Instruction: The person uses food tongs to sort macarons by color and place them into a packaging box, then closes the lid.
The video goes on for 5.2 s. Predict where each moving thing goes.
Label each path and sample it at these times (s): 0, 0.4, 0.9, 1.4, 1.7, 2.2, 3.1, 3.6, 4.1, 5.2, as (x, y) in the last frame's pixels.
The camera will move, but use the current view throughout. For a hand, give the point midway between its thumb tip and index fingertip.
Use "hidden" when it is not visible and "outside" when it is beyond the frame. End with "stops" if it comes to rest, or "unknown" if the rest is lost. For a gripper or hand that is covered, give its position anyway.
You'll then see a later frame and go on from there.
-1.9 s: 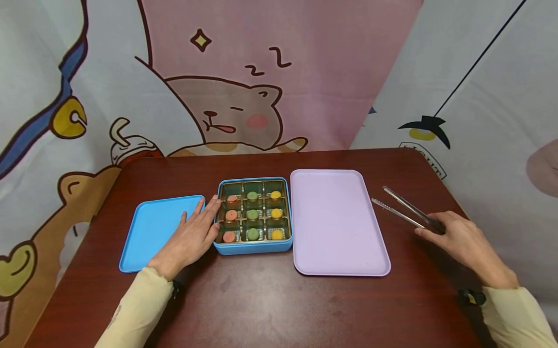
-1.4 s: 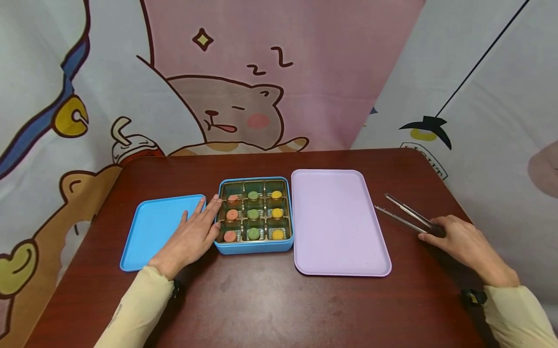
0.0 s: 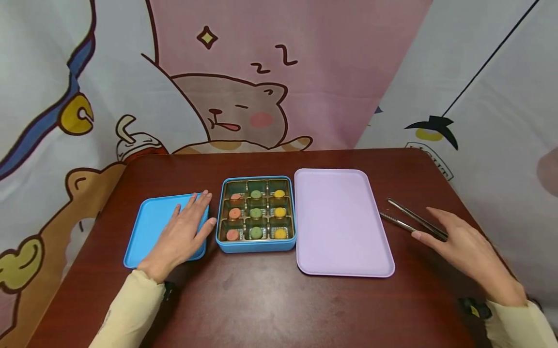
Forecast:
left hand: (219, 207) (206, 210) (185, 211) (168, 208) (160, 209) (150, 212) (144, 218) (144, 222) (141, 224) (134, 206)
right hand: (429, 221) (391, 216) (344, 228) (315, 234) (303, 236) (296, 238) (296, 239) unknown

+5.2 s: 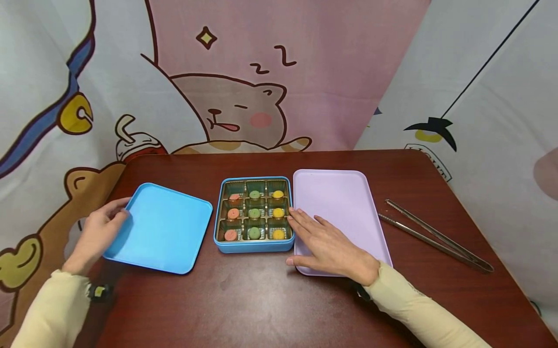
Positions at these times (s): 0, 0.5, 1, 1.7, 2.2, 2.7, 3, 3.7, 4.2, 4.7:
blue square box lid: (160, 227) (158, 223) (156, 216) (160, 201) (177, 190) (200, 179) (214, 175) (233, 172) (237, 170) (246, 165)
left hand: (133, 205) (127, 199) (121, 192) (121, 176) (137, 166) (159, 154) (173, 150) (193, 149) (197, 148) (204, 150)

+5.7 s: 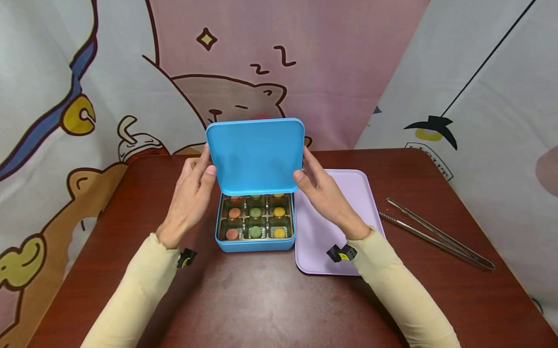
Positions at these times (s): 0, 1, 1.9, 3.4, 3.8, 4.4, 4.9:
blue square box lid: (256, 157) (253, 151) (252, 147) (254, 181) (255, 189) (255, 197) (255, 203)
left hand: (216, 154) (213, 153) (210, 158) (220, 186) (223, 197) (227, 209) (230, 217)
right hand: (305, 156) (302, 156) (306, 155) (299, 180) (298, 190) (296, 207) unknown

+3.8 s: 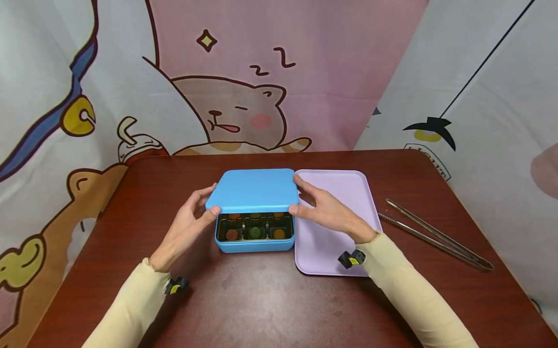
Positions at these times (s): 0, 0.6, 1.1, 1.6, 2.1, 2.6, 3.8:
blue square box lid: (255, 189) (255, 198) (255, 203) (255, 207) (254, 207) (255, 208) hidden
left hand: (223, 197) (226, 209) (230, 218) (230, 222) stops
right hand: (297, 191) (296, 208) unknown

